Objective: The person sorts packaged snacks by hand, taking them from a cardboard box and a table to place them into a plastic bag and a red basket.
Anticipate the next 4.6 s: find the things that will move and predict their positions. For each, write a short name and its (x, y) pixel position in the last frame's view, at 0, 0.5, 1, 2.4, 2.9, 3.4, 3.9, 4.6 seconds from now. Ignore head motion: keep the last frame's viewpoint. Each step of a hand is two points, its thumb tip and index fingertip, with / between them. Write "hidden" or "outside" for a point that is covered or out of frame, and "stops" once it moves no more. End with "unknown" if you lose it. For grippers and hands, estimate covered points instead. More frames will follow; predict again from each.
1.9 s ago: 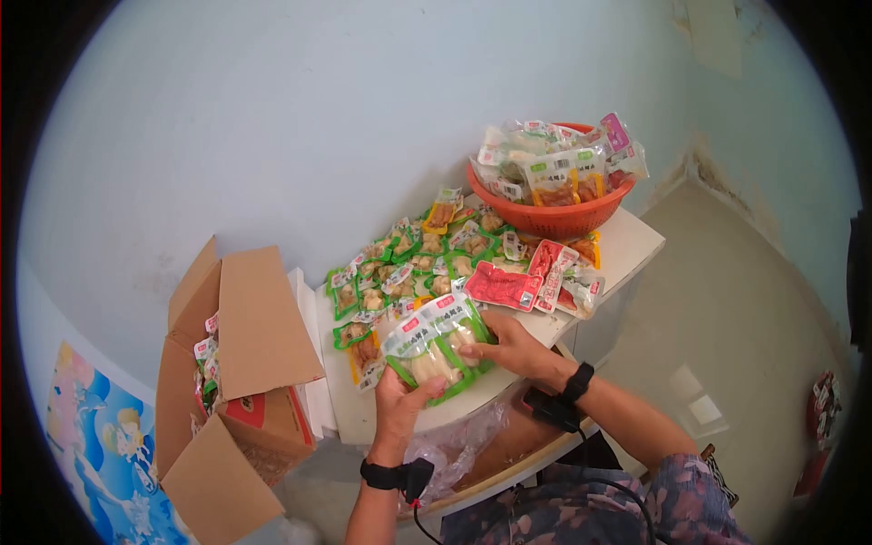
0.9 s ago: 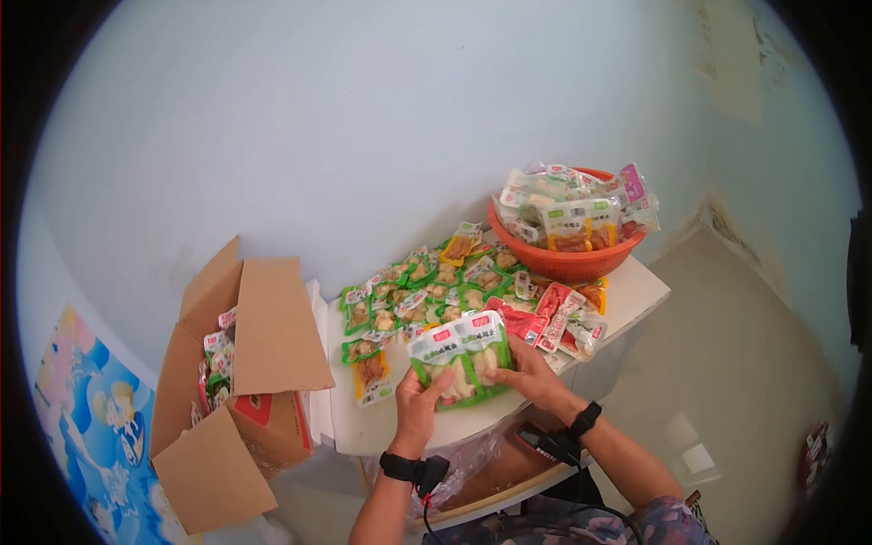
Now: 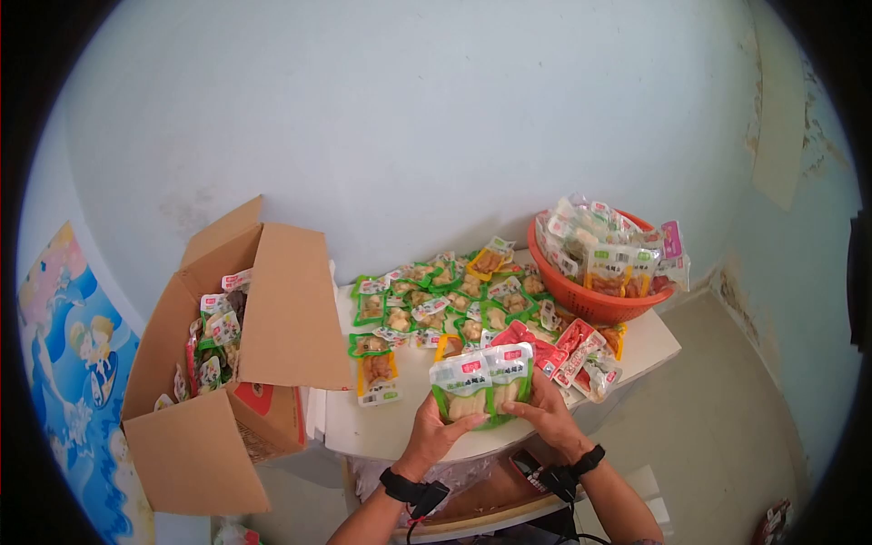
clear bag filled with green-and-white snack packs: (482, 386) (485, 383) (606, 244) (624, 233) stops
clear zip bag: hidden hidden hidden hidden hidden (392, 489) (380, 501) (444, 473)
left hand: (483, 415)/(468, 380) (484, 412)/(469, 377) (605, 270)/(589, 239) (574, 265)/(572, 258) (394, 432)/(396, 424) (362, 491)/(354, 479) (350, 494)/(350, 496) (400, 461)/(420, 436)
right hand: (505, 406)/(509, 366) (508, 403)/(516, 369) (636, 274)/(648, 244) (667, 254)/(672, 249) (549, 461)/(545, 457) (456, 518)/(442, 506) (440, 518)/(431, 510) (485, 460)/(479, 451)

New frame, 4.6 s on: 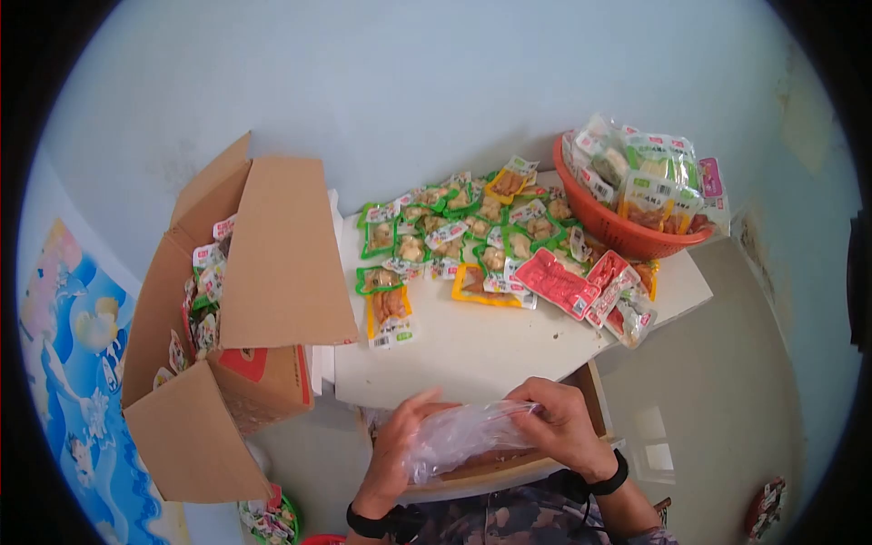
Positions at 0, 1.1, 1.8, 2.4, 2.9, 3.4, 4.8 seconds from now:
clear zip bag: (466, 433) (475, 409) (461, 431) (440, 378) (439, 346) (434, 313) (418, 359)
small green snack packet: (492, 259) (492, 259) (492, 259) (492, 259) (492, 259) (492, 259) (507, 274)
left hand: (416, 424)/(438, 388) (428, 431)/(415, 398) (388, 410)/(392, 405) (361, 390)/(384, 386) (370, 365)/(349, 341) (467, 343)/(466, 335) (462, 349)/(458, 340)
right hand: (512, 417)/(506, 406) (542, 357)/(525, 377) (545, 369)/(534, 396) (519, 389)/(517, 362) (506, 346)/(517, 320) (484, 336)/(492, 309) (530, 260)/(533, 257)

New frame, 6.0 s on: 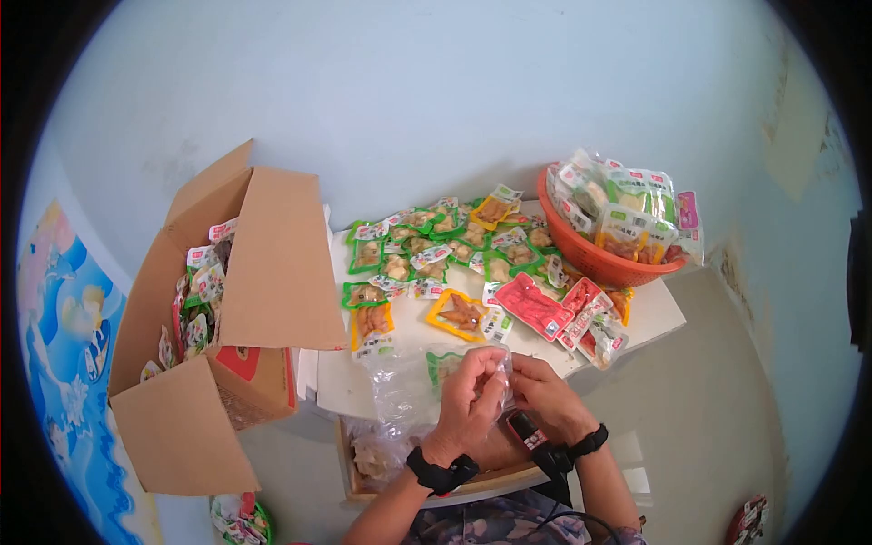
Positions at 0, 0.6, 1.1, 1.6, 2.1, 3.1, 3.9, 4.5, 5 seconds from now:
small green snack packet: (450, 371) (424, 386) (413, 375) (414, 389) (412, 407) (408, 397) stops
small green snack packet: (518, 252) (518, 252) (518, 252) (518, 252) (518, 252) (518, 252) (500, 221) (459, 375) (503, 470)
left hand: (501, 378)/(502, 357) (496, 380)/(498, 371) (465, 374)/(456, 347) (354, 367)/(346, 351) (401, 369)/(391, 336) (391, 362)/(386, 342) (384, 360)/(377, 338) (473, 425)/(453, 376) (502, 497)/(505, 449)
right hand: (503, 372)/(492, 370) (475, 382)/(465, 376) (463, 383)/(459, 362) (460, 381)/(457, 374) (447, 380)/(448, 380) (535, 251)/(538, 244) (521, 242)/(526, 234) (485, 428)/(490, 409) (540, 462)/(535, 450)

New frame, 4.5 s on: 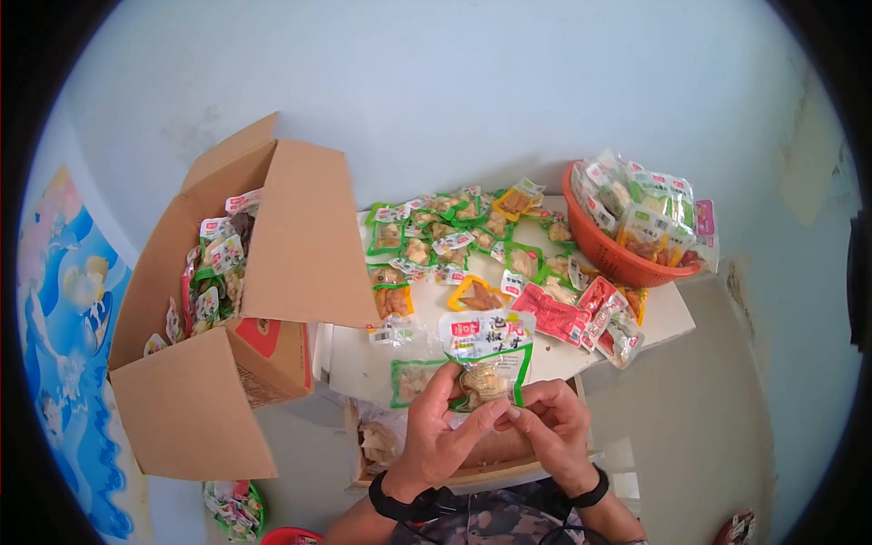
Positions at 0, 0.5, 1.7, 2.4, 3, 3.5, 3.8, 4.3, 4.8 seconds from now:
clear zip bag: (425, 375) (425, 375) (482, 376) (473, 381) (469, 373) (474, 371) (474, 371) (480, 372) (495, 378)
small green snack packet: (417, 381) (417, 381) (417, 381) (455, 361) (453, 349) (457, 355) stops
small green snack packet: (486, 361) (527, 458) (466, 395) (456, 394) (466, 388) (474, 392) stops
small green snack packet: (388, 275) (388, 275) (388, 275) (388, 275) (388, 275) (388, 275) (400, 277) (416, 240) (482, 301)
left hand: (502, 411)/(483, 361) (523, 486)/(528, 438) (548, 429)/(563, 408) (446, 406)/(434, 391) (436, 400)/(435, 388) (410, 334)/(397, 307) (402, 290)/(389, 274) (410, 256)/(400, 251) (470, 294)/(475, 297)
right hand: (512, 415)/(517, 397) (562, 452)/(557, 440) (498, 363)/(494, 351) (497, 379)/(510, 353) (495, 360)/(514, 355) (542, 347)/(543, 351) (541, 346)/(544, 353) (545, 344)/(546, 351) (588, 350)/(586, 344)

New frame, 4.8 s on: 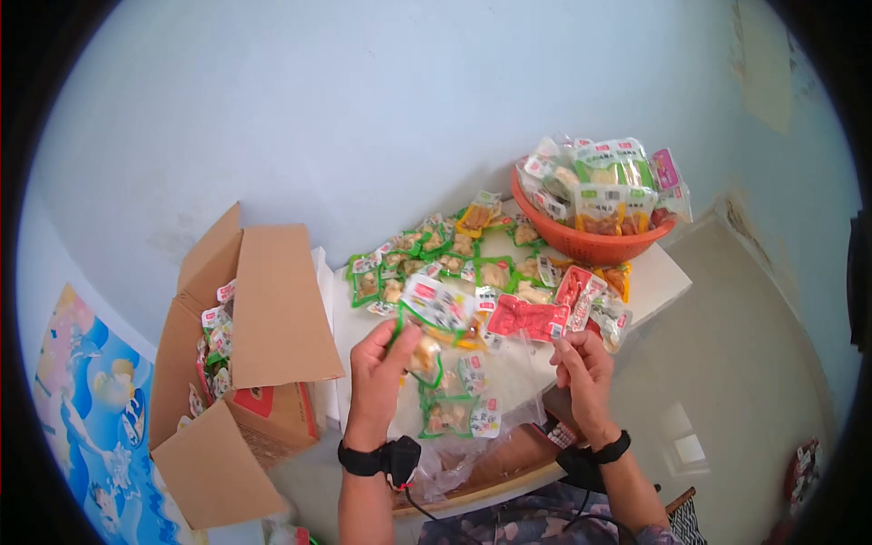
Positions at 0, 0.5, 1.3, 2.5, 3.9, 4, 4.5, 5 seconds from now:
clear zip bag: (477, 395) (474, 386) (463, 394) (460, 406) (474, 376) (471, 375) (478, 374) (509, 378)
small green snack packet: (455, 377) (455, 377) (455, 377) (445, 381) (449, 356) stops
small green snack packet: (429, 331) (572, 409) (533, 387) (450, 417) (441, 394) stops
small green snack packet: (391, 293) (391, 293) (391, 293) (391, 293) (391, 293) (391, 293) (389, 302) (494, 349)
left hand: (414, 329)/(424, 329) (507, 425)/(504, 398) (523, 404)/(517, 393) (454, 448)/(397, 401) (409, 374)/(395, 341) (399, 349)/(390, 328) (392, 322)/(387, 306) (475, 385)/(490, 373)
right hand: (559, 348)/(557, 342) (604, 389)/(599, 389) (554, 379)/(547, 374) (483, 393)/(493, 396) (550, 346)/(547, 347) (547, 346)/(546, 349) (556, 342)/(553, 344) (545, 379)/(551, 346)

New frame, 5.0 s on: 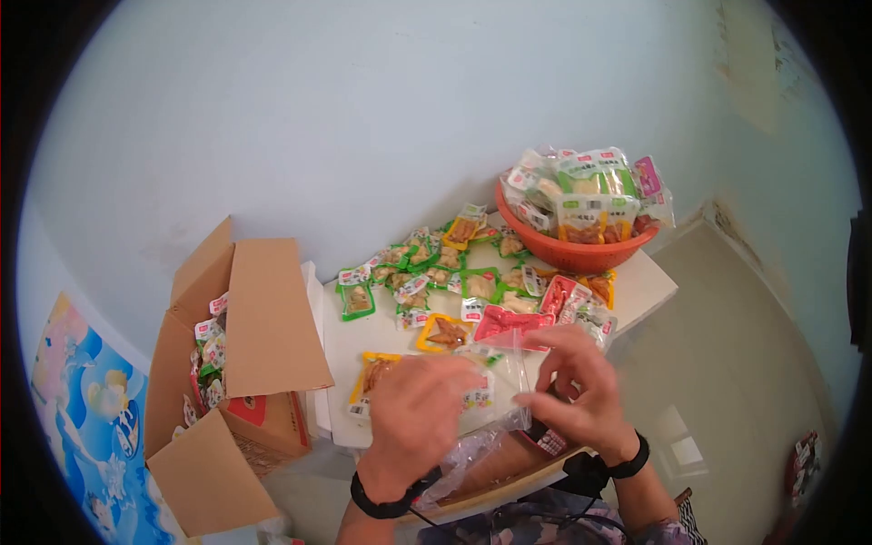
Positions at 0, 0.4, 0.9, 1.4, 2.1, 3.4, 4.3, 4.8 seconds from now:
clear zip bag: (490, 384) (490, 384) (468, 374) (446, 383) (457, 384) (456, 379) (462, 379) (469, 381)
small green snack packet: (477, 357) (571, 393) (559, 366) (492, 365) (468, 364) (455, 363) stops
left hand: (459, 392)/(472, 380) (524, 422)/(516, 399) (516, 402)/(508, 379) (511, 395)/(509, 387) (440, 410)/(407, 382) (459, 415)/(434, 374) (475, 426)/(439, 376) (484, 429)/(461, 378)
right hand: (526, 385)/(531, 353) (596, 383)/(597, 382) (586, 365)/(584, 373) (521, 369)/(520, 369) (494, 362)/(486, 364) (497, 361)/(496, 358) (490, 402)/(503, 402) (495, 399)/(504, 401)

